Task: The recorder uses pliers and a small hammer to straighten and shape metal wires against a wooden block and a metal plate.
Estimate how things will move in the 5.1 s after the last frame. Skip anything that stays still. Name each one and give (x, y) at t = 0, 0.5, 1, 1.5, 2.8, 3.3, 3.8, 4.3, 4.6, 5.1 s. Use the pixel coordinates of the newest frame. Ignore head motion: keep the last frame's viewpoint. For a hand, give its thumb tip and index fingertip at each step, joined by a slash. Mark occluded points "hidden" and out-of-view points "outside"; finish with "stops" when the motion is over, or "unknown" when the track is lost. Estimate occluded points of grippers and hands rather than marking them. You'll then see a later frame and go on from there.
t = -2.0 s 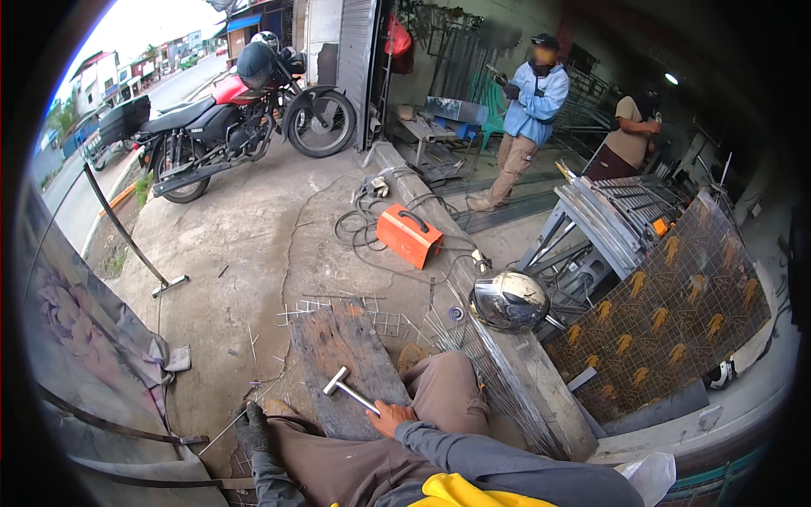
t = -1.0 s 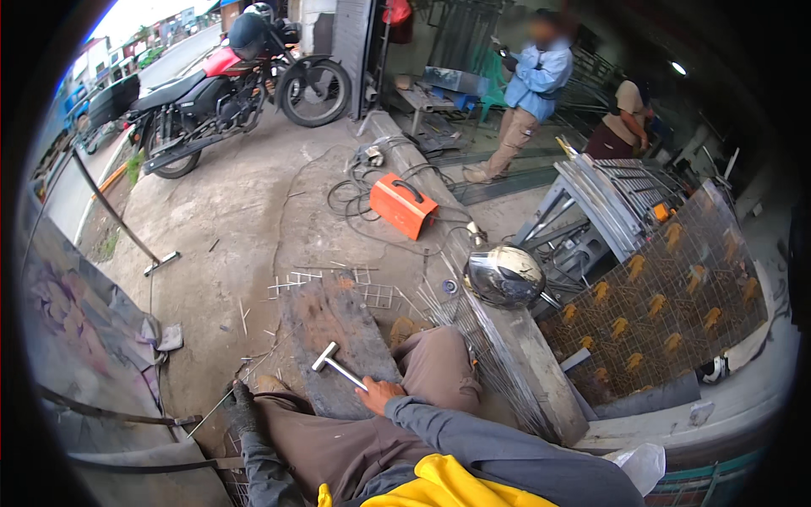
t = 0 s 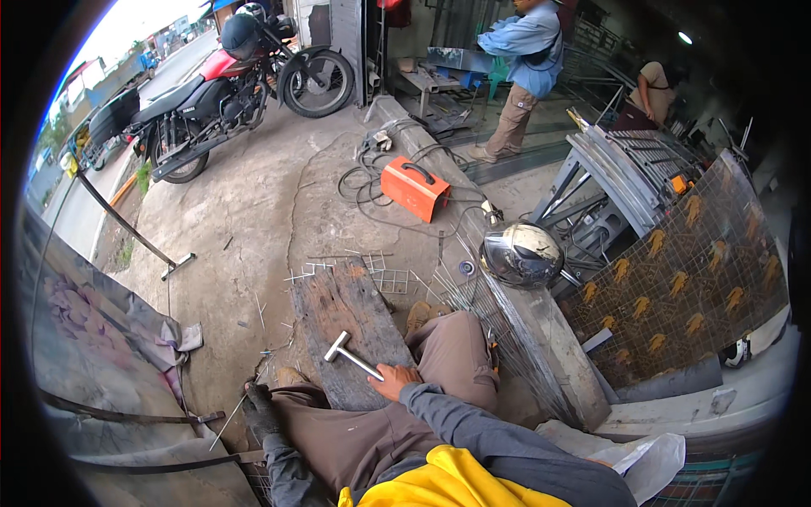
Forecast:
thin metal wire: (236, 409) (235, 393) (238, 397) (276, 380) (293, 362) (289, 353) (306, 332) (334, 324) (337, 316) (305, 330)
left hand: (245, 386)/(255, 382) (236, 379)/(248, 381) (249, 378)/(252, 376) (306, 348)/(302, 338) (275, 379)/(265, 369) (269, 375)/(259, 359) (245, 368)/(265, 329) (330, 311)/(342, 327) (344, 299)/(354, 316) (313, 311)/(333, 330)

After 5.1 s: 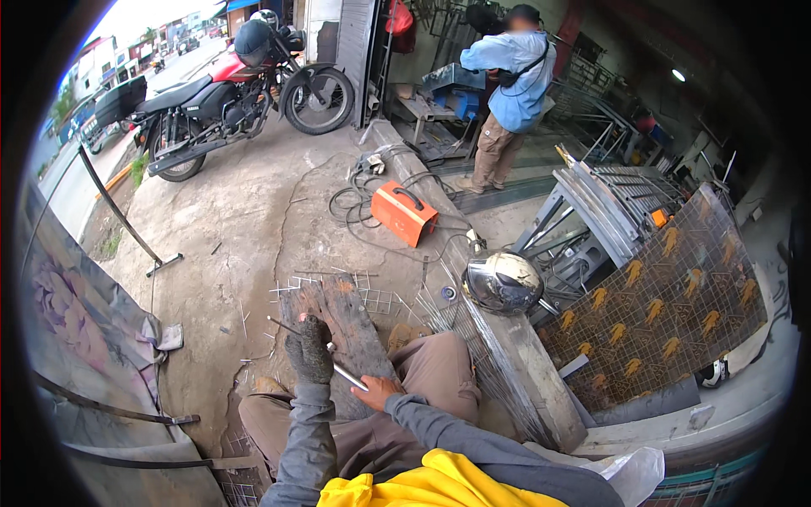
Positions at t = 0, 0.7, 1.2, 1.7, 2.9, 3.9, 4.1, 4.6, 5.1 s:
thin metal wire: (299, 333) (286, 335) (291, 323) (296, 353) (324, 274) (308, 321) (335, 353) (384, 365) (388, 360)
left hand: (309, 316)/(326, 336) (302, 320)/(315, 335) (319, 303)/(322, 303) (320, 333)/(325, 340) (332, 284)/(318, 263) (305, 311)/(291, 293) (338, 357)/(323, 340) (399, 394)/(397, 379) (404, 381)/(396, 366)

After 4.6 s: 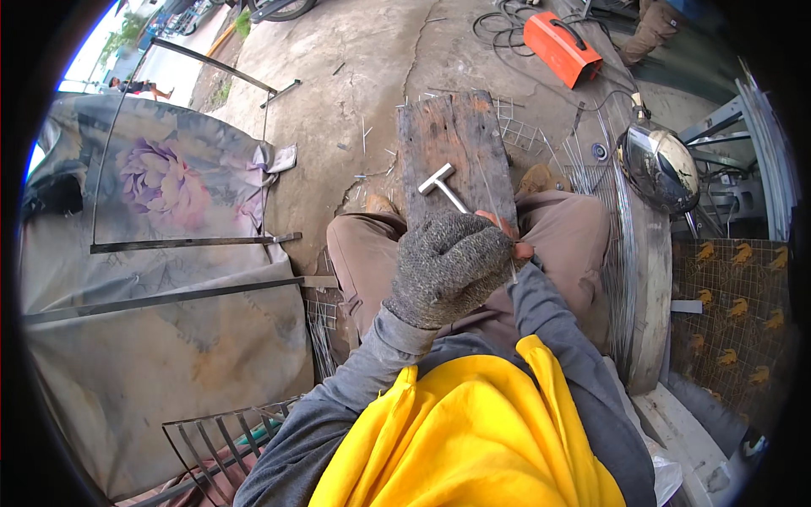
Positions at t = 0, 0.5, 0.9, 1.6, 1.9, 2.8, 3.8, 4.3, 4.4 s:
thin metal wire: (497, 215) (504, 211) (512, 209) (434, 137) (423, 123) (388, 112) (384, 122) (395, 127) (403, 125)
left hand: (505, 263)/(507, 244) (516, 248)/(511, 224) (499, 243)/(505, 218) (404, 147)/(411, 128) (397, 127)/(402, 102) (354, 97)/(337, 78) (368, 110)/(356, 90) (375, 119)/(378, 84) (385, 120)/(391, 86)
right hand: (461, 227)/(476, 225) (469, 241)/(478, 225) (467, 238)/(470, 227) (460, 225)/(473, 224) stops

